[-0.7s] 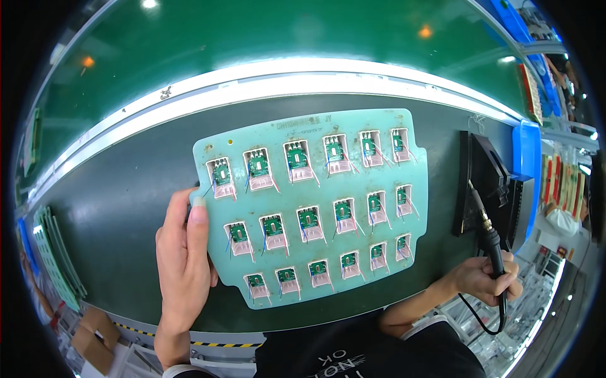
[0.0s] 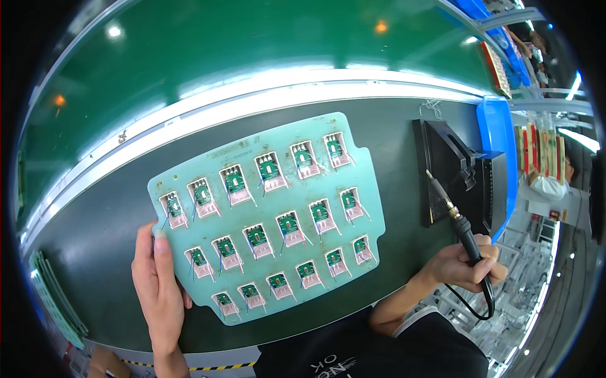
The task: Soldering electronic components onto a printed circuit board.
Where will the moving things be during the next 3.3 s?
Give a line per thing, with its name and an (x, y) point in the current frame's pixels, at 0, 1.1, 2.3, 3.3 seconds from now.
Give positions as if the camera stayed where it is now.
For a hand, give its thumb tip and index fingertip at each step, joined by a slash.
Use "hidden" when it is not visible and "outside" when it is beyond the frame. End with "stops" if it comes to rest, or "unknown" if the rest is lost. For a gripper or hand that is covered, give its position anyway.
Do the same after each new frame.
mint-green fixture tray with circuit boards: (269, 217) (269, 217) (269, 232) (270, 239)
left hand: (159, 236)/(176, 228) (159, 234)/(175, 225) (161, 231)/(181, 239) (170, 248)/(193, 240)
right hand: (493, 257)/(482, 261) (492, 256)/(483, 262) (496, 243)/(483, 252) (491, 243)/(483, 251)

